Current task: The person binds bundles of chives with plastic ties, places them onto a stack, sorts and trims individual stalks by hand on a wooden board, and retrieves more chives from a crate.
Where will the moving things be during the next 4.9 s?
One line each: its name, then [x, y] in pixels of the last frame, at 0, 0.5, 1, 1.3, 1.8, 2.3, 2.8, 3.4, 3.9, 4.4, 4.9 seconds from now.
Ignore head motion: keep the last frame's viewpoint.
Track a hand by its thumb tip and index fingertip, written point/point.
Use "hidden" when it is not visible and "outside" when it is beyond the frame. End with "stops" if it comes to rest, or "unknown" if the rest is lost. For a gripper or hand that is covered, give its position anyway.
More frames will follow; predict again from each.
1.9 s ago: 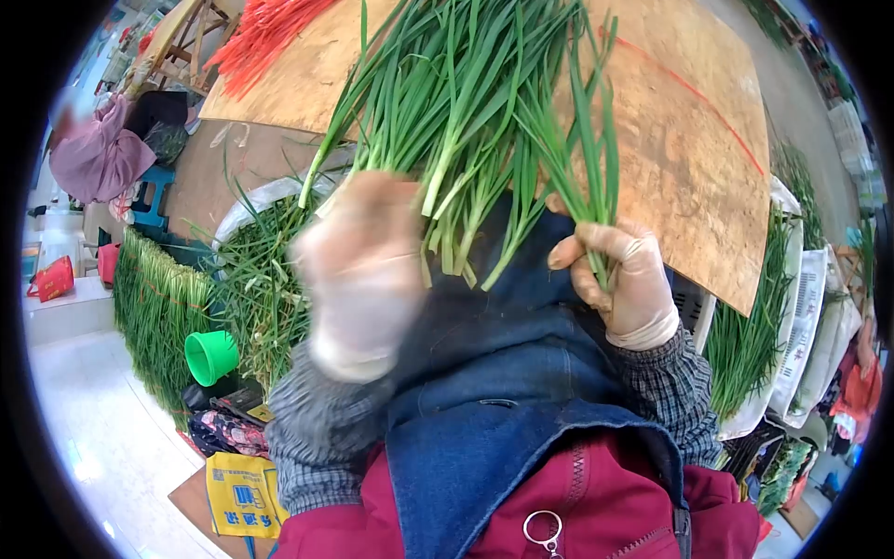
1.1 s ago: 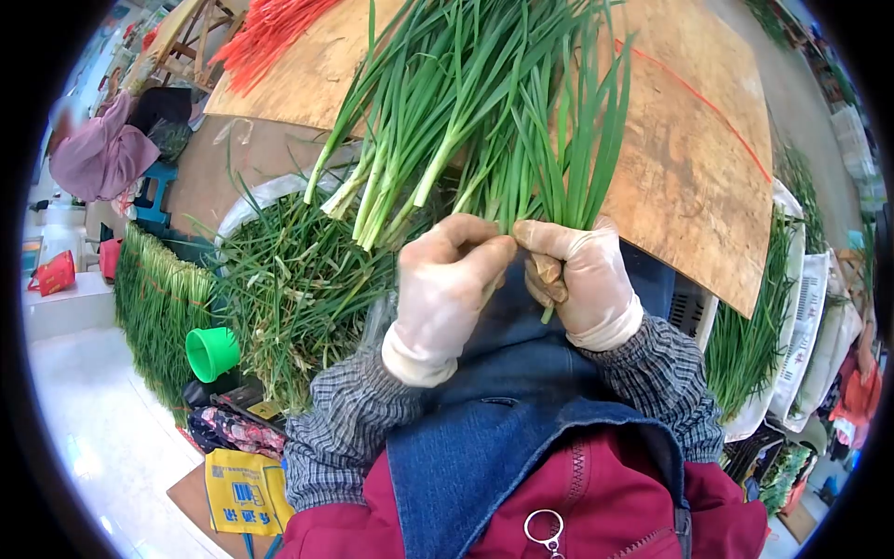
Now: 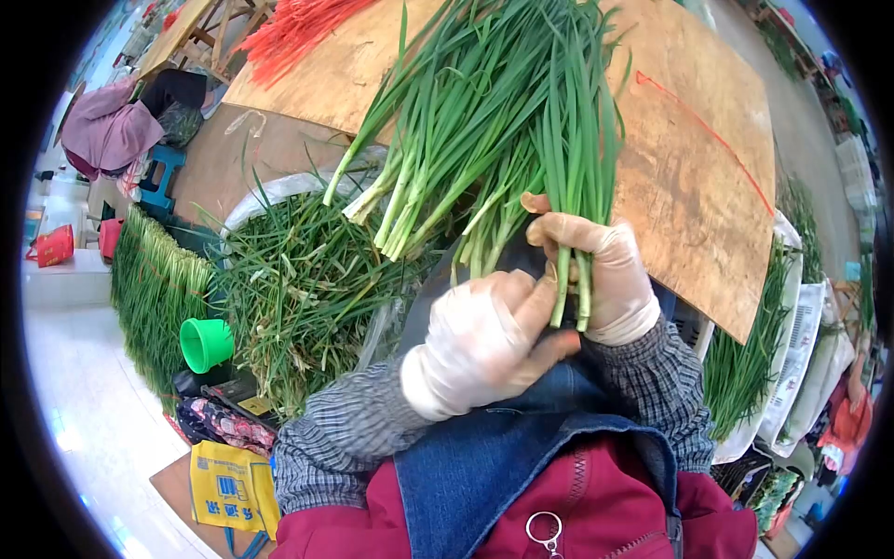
bunch of trimmed chives: [581, 154] [566, 104] [625, 110] [552, 131] [583, 135] [555, 152] [544, 156] [548, 151] [532, 154] [544, 155] [563, 148]
pile of untrimmed chives: [454, 112] [413, 57] [395, 80] stops
small bunch of loose chives: [500, 203] [500, 203] [519, 160] [490, 160] [496, 195] [492, 178] [490, 172] [487, 191] [485, 179] [493, 183] hidden
left hand: [559, 333]/[557, 285] [377, 112]/[371, 90] [492, 208]/[466, 203] [498, 241]/[495, 238] [278, 324]/[272, 324] [493, 237]/[469, 232] [497, 230]/[492, 227] [467, 239]/[481, 245] [503, 244]/[497, 243] [506, 240]/[513, 236] [258, 297]/[262, 296]
right hand: [551, 213]/[541, 204] [551, 159]/[525, 152] [615, 158]/[569, 146] [513, 189]/[508, 191] [553, 194]/[536, 196] [521, 213]/[516, 209] [502, 215]/[504, 214] [505, 212]/[506, 209] [486, 213]/[491, 212] [514, 211]/[492, 216] [556, 204]/[539, 213]

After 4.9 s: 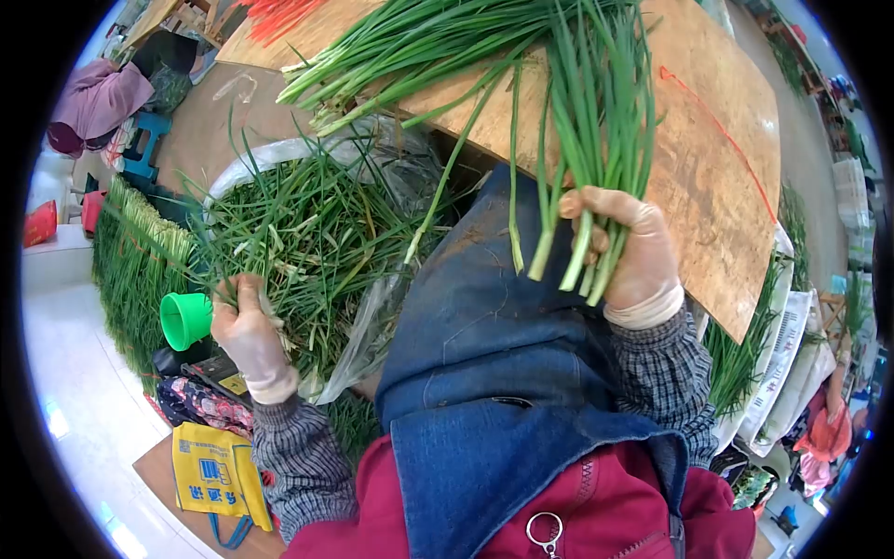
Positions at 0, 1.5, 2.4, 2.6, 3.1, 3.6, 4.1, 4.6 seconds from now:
bunch of trimmed chives: [605, 133] [595, 133] [631, 120] [616, 109] [623, 61] [586, 57] stops
leafy chive stalk: hidden hidden hidden hidden hidden hidden [384, 94] [483, 78]
left hand: [246, 273]/[250, 273] [556, 231]/[556, 241] [317, 285]/[279, 284] [488, 208]/[456, 207] [255, 312]/[238, 303] [341, 178]/[348, 151] [352, 130]/[344, 108] [426, 158]/[439, 171]
right hand: [593, 190]/[575, 197] [583, 191]/[541, 163] [603, 165]/[591, 169] [598, 170]/[583, 168] [612, 139]/[601, 132] [633, 110]/[634, 116] [406, 78]/[398, 72] [498, 116]/[496, 137]

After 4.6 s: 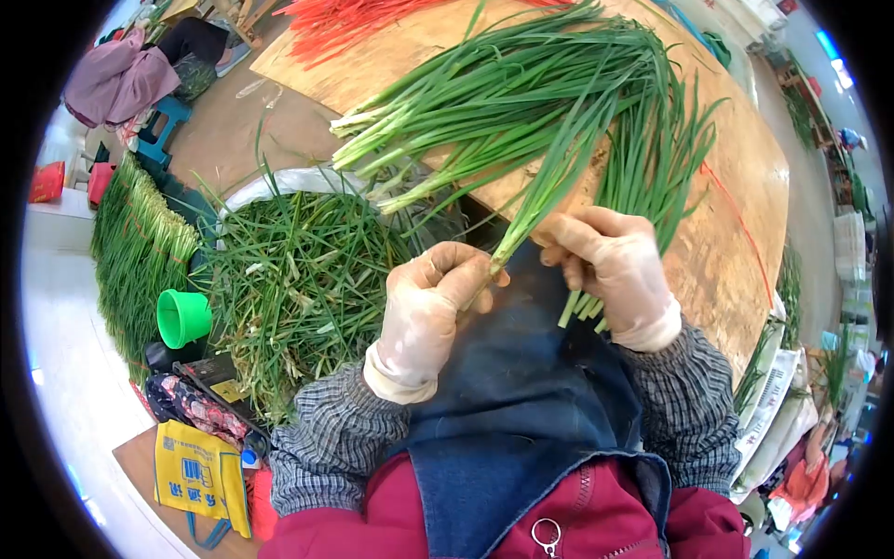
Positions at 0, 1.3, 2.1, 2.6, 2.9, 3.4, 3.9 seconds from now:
leafy chive stalk: [548, 182] [567, 226] [596, 204] [579, 198] [568, 189] [578, 207] [577, 209]
few chive stalks: hidden [461, 179] [461, 179] [485, 166] [524, 205] [524, 218] [532, 213]
left hand: [484, 256]/[492, 267] [523, 268]/[521, 271] [291, 309]/[295, 305] [445, 211]/[432, 202] [487, 283]/[480, 285] [489, 245]/[494, 251] [491, 249]/[483, 246]
right hand: [555, 224]/[547, 237] [561, 239]/[545, 242] [573, 217]/[558, 207] [538, 208]/[530, 212] [516, 218]/[521, 230] [531, 230]/[531, 234] [529, 236]/[530, 244]

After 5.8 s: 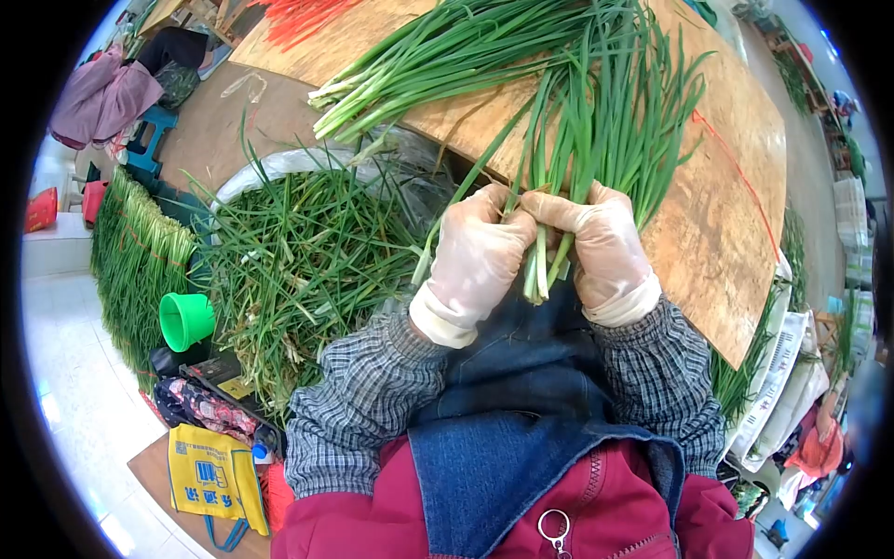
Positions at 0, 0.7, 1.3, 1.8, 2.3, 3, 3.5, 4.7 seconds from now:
leafy chive stalk: [583, 161] [597, 172] [602, 162] [600, 156] [643, 148] hidden hidden hidden
few chive stalks: [550, 161] [568, 173] [583, 167] [580, 170] [628, 157] hidden hidden hidden
leafy chive stalk: hidden hidden hidden hidden hidden [381, 100] [468, 123] [507, 128]
left hand: [530, 209]/[535, 207] [329, 285]/[309, 257] [485, 184]/[490, 194] [553, 189]/[557, 184] [369, 249]/[356, 212] [354, 147]/[342, 111] [415, 210]/[416, 198] [446, 232]/[444, 203]
right hand: [537, 196]/[532, 184] [553, 215]/[549, 186] [564, 207]/[559, 196] [611, 168]/[563, 197] [627, 171]/[600, 170] [540, 139]/[524, 148] [483, 144]/[473, 169] [507, 183]/[504, 205]

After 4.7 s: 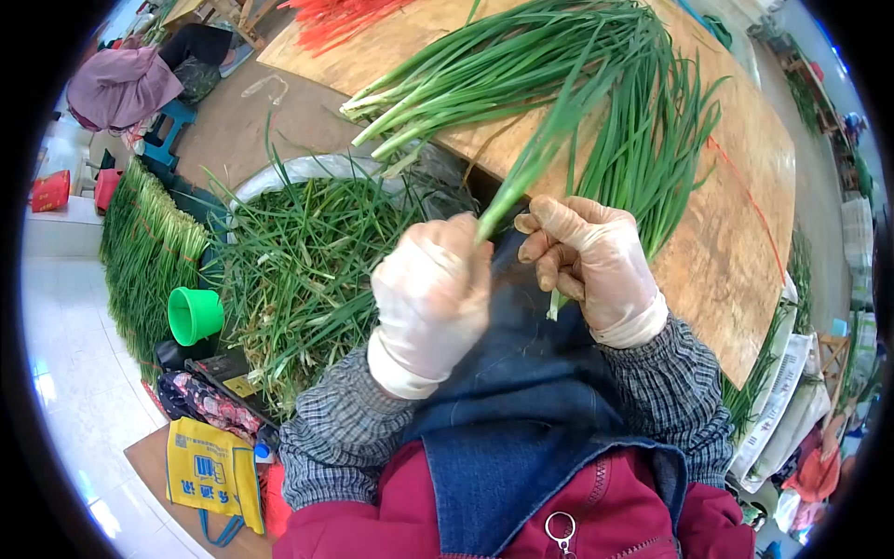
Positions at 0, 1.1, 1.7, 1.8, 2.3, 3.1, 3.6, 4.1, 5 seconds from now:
leafy chive stalk: [538, 154] [571, 184] [565, 176] [563, 173] [562, 170] [586, 174] [556, 176] [638, 177] [611, 171]
left hand: [475, 250]/[476, 222] [521, 224]/[524, 227] [512, 247]/[504, 220] [555, 243]/[535, 224] [544, 219]/[545, 220] [318, 243]/[344, 250] [516, 273]/[535, 279] [454, 186]/[453, 177] [545, 271]/[547, 264]
right hand: [537, 206]/[531, 226] [556, 209]/[545, 219] [554, 191]/[547, 195] [547, 191]/[538, 196] [554, 190]/[550, 187] [588, 174]/[578, 175] [561, 185]/[540, 178] [638, 173]/[619, 154] [578, 188]/[582, 182]

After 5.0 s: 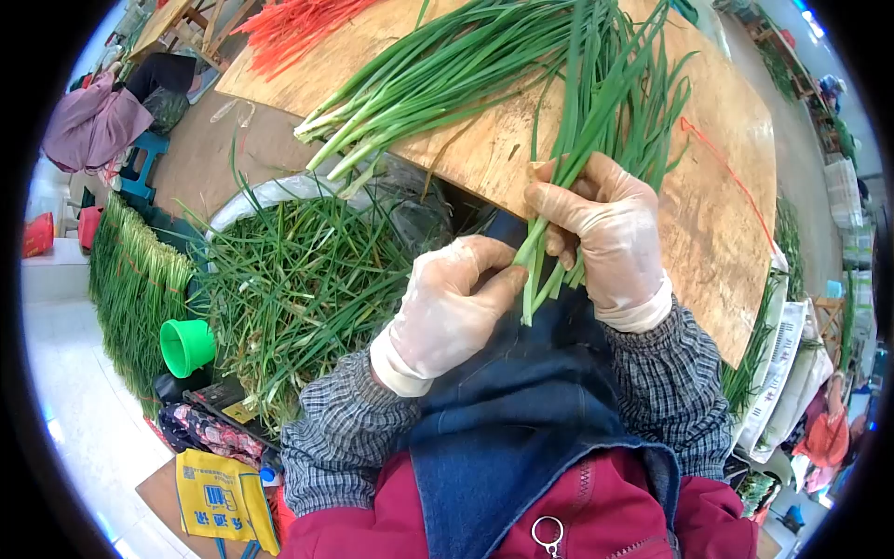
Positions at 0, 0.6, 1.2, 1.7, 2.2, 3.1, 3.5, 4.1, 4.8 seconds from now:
leafy chive stalk: hidden hidden hidden hidden [417, 129] [495, 143] [514, 161] [503, 148] [543, 150]
few chive stalks: hidden hidden hidden hidden hidden [430, 152] [433, 163] [465, 154] [515, 156]
left hand: [512, 277]/[513, 269] [395, 201]/[390, 192] [361, 220]/[357, 177] [309, 199]/[327, 181] [399, 193]/[390, 169] [405, 202]/[417, 194] [404, 192]/[419, 197] [448, 236]/[466, 247] [328, 208]/[312, 187]
right hand: [534, 189]/[540, 181] [620, 177]/[614, 169] [508, 144]/[499, 157] [459, 144]/[448, 163] [500, 139]/[487, 157] [472, 148]/[458, 153] [498, 151]/[484, 165] [455, 169]/[449, 185] [527, 170]/[492, 161]

